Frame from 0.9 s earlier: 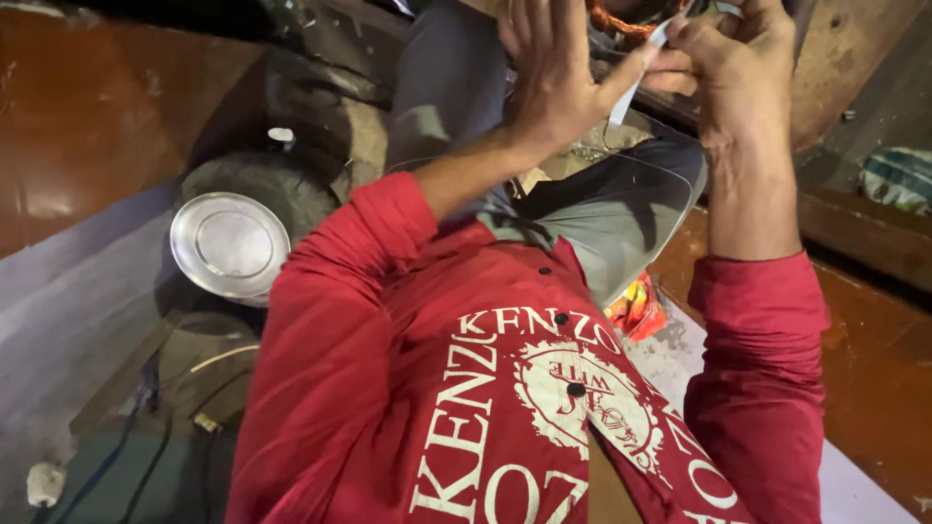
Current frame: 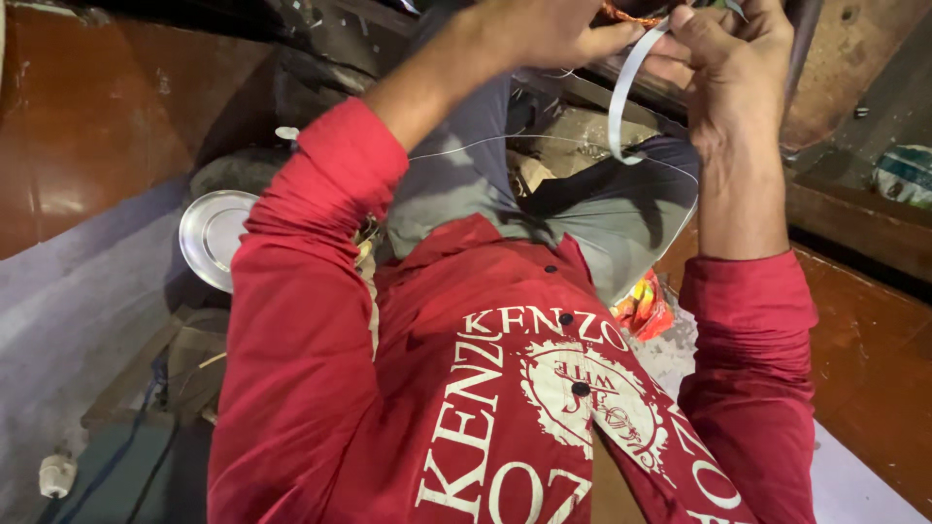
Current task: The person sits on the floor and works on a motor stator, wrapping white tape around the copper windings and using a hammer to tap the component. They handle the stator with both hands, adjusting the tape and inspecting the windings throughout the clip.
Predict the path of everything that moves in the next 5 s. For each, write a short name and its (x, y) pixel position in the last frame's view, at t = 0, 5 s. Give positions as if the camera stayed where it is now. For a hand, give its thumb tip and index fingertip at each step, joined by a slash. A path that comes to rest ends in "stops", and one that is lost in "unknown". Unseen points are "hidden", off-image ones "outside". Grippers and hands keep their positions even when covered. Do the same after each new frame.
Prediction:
motor stator with copper windings: (629, 12) (700, 49)
long white insulation strip: (622, 90) (597, 128)
left hand: (633, 40)/(634, 20) (643, 57)/(654, 64)
right hand: (685, 6)/outside (706, 65)/(699, 58)

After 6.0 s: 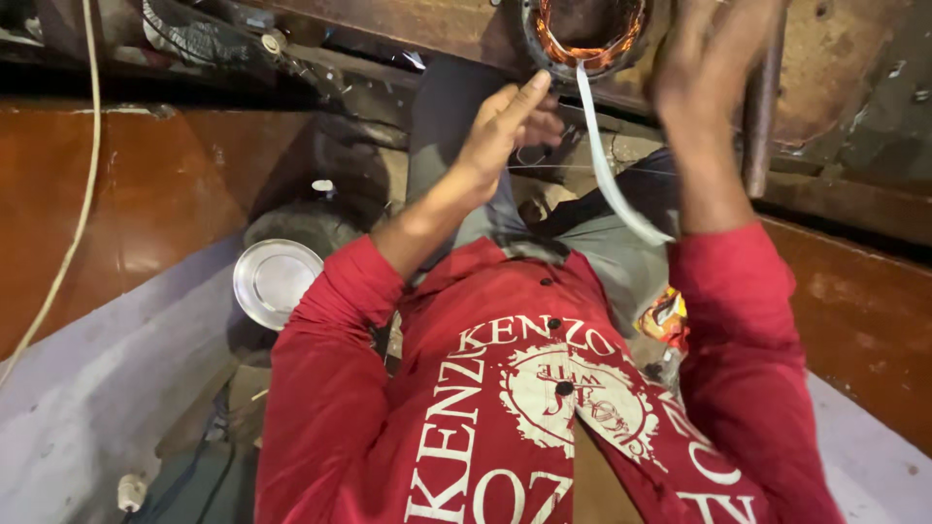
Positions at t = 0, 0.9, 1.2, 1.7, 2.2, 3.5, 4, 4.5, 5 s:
motor stator with copper windings: (585, 22) (585, 22) (585, 22) (585, 22) (585, 22) (585, 22) (585, 8) (582, 7) outside
long white insulation strip: (601, 163) (547, 153) (540, 77) (551, 81) (426, 12) hidden hidden hidden hidden
green-handled scissors: (683, 79) (642, 116) (635, 169) (587, 176) (700, 79) (700, 38) (698, 48) stops
left hand: (540, 83)/(553, 103) (540, 89)/(554, 103) (519, 101)/(521, 99) (519, 104)/(526, 92) outside outside (543, 77)/(560, 127) (545, 64)/(552, 97) outside
right hand: outside (670, 153)/(648, 143) (637, 233)/(622, 166) (605, 225)/(579, 173) (670, 134)/(712, 64) (686, 93)/(716, 41) (615, 88)/(605, 17) (606, 89)/(596, 28) (576, 62)/(574, 54)

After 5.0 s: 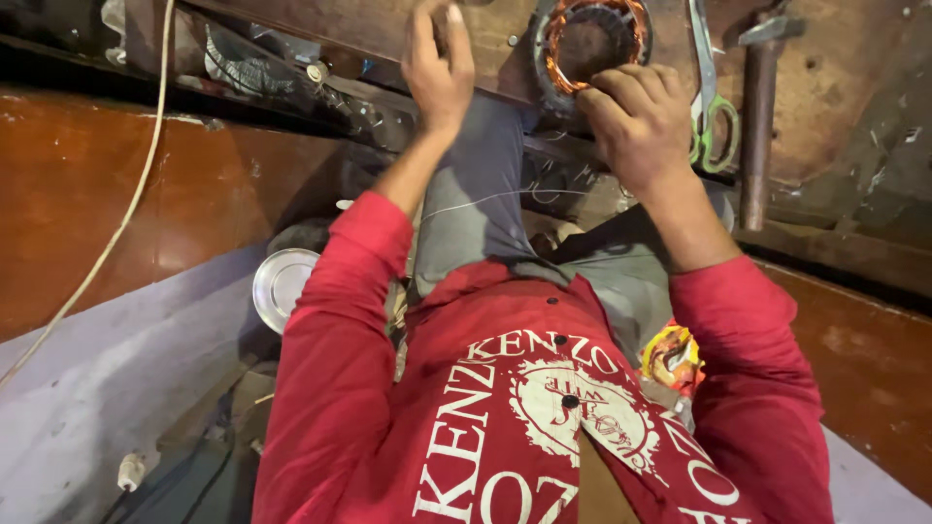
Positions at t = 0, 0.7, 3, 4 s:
left hand: (454, 8)/(442, 2) outside/(438, 23) unknown
right hand: (590, 100)/(588, 93) (579, 80)/(587, 76) (606, 151)/(627, 119) (677, 92)/(674, 88)

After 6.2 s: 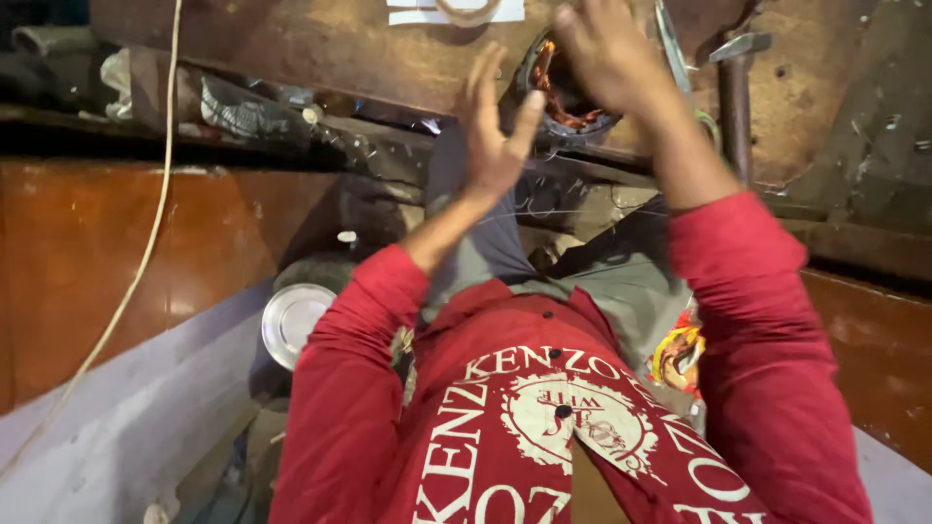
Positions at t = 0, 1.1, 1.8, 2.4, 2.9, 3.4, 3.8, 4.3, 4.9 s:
motor stator with copper windings: (565, 87) (536, 80) (570, 104) (577, 83) (562, 73) (562, 91) (609, 63) stops
left hand: (537, 102)/(495, 49) (540, 136)/(491, 103) (548, 148)/(549, 123) (537, 76)/(528, 29) (543, 57)/(560, 12) (544, 59)/(544, 16) (523, 143)/(527, 155) (350, 175)/(366, 184) (607, 232)/(605, 231)
right hand: (563, 17)/outside (526, 26)/outside (564, 179)/(562, 128) (611, 73)/(636, 8) (571, 73)/(597, 18) (578, 70)/(610, 35) (585, 161)/(590, 143) (643, 252)/(645, 237) (676, 265)/(665, 238)

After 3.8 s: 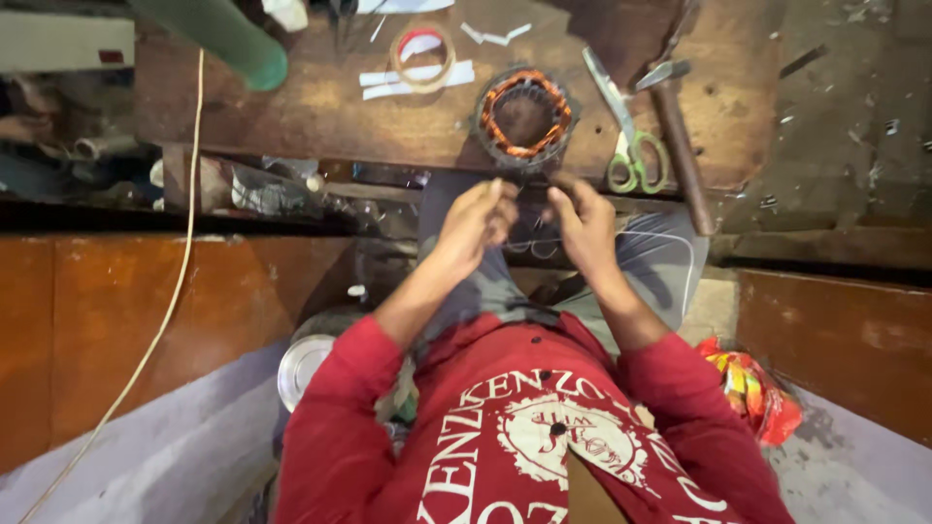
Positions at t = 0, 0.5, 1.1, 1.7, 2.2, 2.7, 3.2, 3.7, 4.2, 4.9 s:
left hand: (495, 182)/(502, 193) (353, 234)/(368, 241) (589, 254)/(589, 254) (593, 224)/(603, 237) (599, 223)/(610, 238) (598, 214)/(612, 232) (584, 212)/(597, 233) (587, 241)/(573, 252) (560, 239)/(570, 249) (570, 243)/(571, 251)
right hand: (551, 189)/(555, 174) (629, 269)/(629, 255) (658, 276)/(645, 252) (663, 303)/(646, 262) (670, 295)/(656, 252) (658, 285)/(645, 246) (634, 277)/(641, 244) (625, 258)/(633, 237) (553, 242)/(556, 219) (566, 241)/(564, 218)

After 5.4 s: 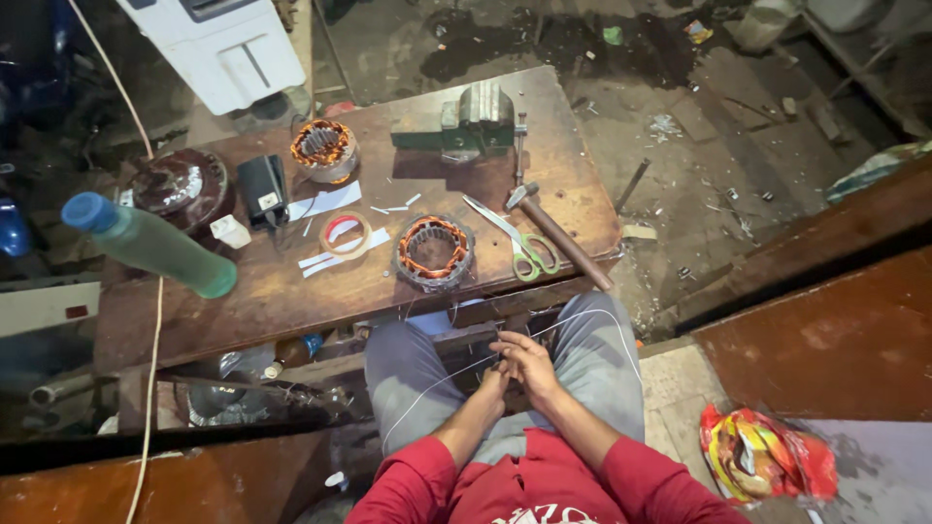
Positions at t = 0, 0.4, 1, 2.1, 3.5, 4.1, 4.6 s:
motor stator with copper windings: (434, 252) (434, 252) (434, 252) (434, 252) (420, 282) stops
left hand: (516, 354)/(520, 359) (517, 355)/(522, 358) (520, 358)/(525, 363) (444, 339)/(428, 330) (436, 325)/(426, 308) (455, 330)/(464, 325) (472, 341)/(462, 333)
right hand: (508, 352)/(500, 335) (512, 349)/(503, 333) (512, 351)/(504, 337) (437, 315)/(435, 308) (451, 303)/(436, 285) (498, 317)/(496, 332) (458, 310)/(462, 313)

